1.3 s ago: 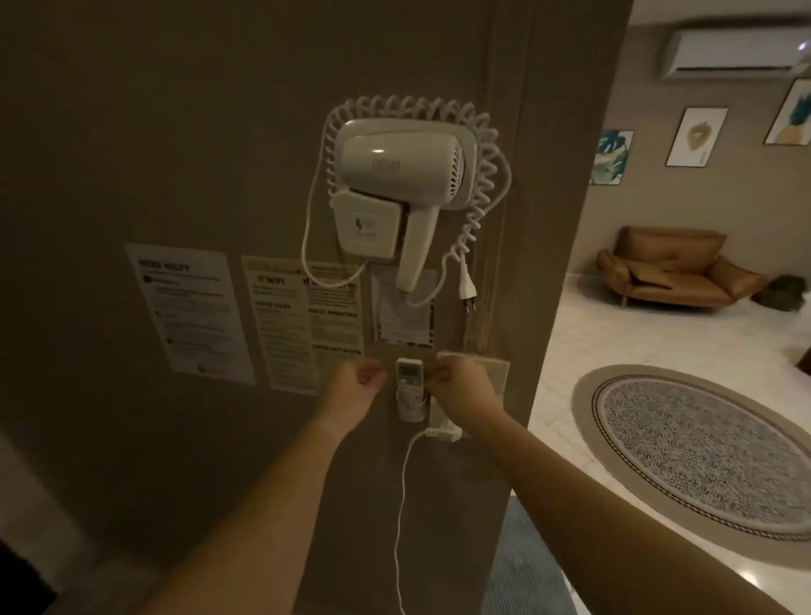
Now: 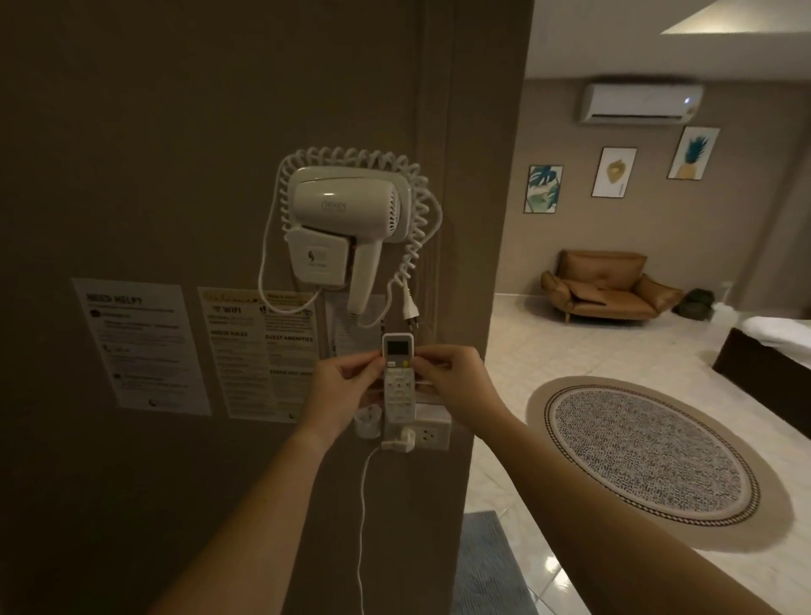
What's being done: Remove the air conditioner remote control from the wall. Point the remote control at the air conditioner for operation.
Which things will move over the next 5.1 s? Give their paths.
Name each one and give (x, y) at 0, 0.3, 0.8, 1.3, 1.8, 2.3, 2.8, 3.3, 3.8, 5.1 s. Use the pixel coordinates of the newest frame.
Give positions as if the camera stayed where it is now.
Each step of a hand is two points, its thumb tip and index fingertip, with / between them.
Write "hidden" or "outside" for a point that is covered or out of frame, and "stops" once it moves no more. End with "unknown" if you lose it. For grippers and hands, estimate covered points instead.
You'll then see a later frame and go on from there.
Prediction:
white air conditioner remote control: (399, 378) (482, 377) (759, 378) outside outside outside outside outside outside outside
left hand: (383, 365)/(388, 355) (465, 359)/(467, 349) (728, 350)/(736, 343) outside outside outside outside outside outside outside
right hand: (415, 361)/(406, 358) (502, 363)/(490, 344) (793, 368)/(767, 357) outside outside outside outside outside outside outside

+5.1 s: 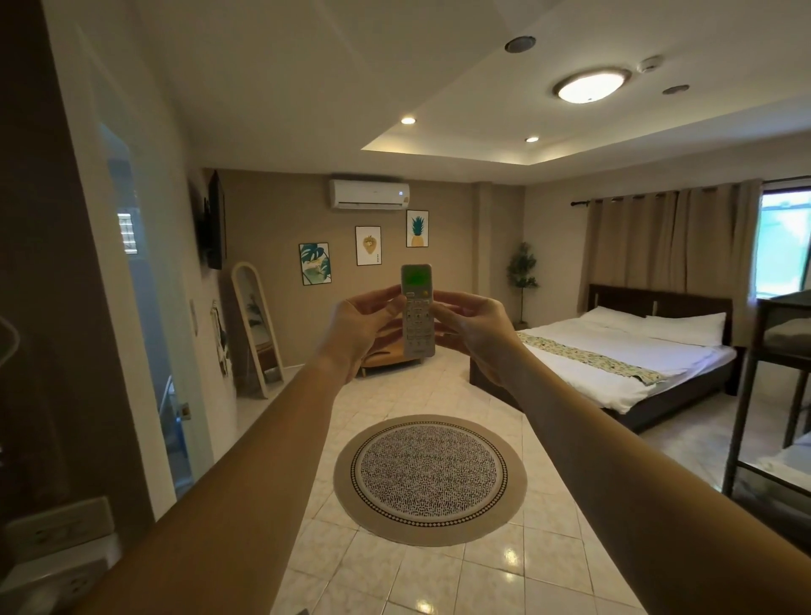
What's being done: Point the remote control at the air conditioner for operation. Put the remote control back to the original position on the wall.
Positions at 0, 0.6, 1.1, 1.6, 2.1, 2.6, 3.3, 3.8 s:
white air conditioner remote control: (417, 311) (419, 311) (414, 322) (369, 349) (255, 368) (114, 414) outside outside
left hand: (401, 305)/(406, 293) (404, 303)/(408, 291) (399, 314)/(400, 306) (351, 340)/(351, 332) (236, 355)/(242, 343) (87, 409)/(98, 395) outside outside
right hand: (433, 307)/(428, 296) (435, 308)/(429, 296) (428, 318)/(424, 309) (385, 346)/(381, 334) (274, 363)/(273, 354) (134, 410)/(138, 395) outside outside

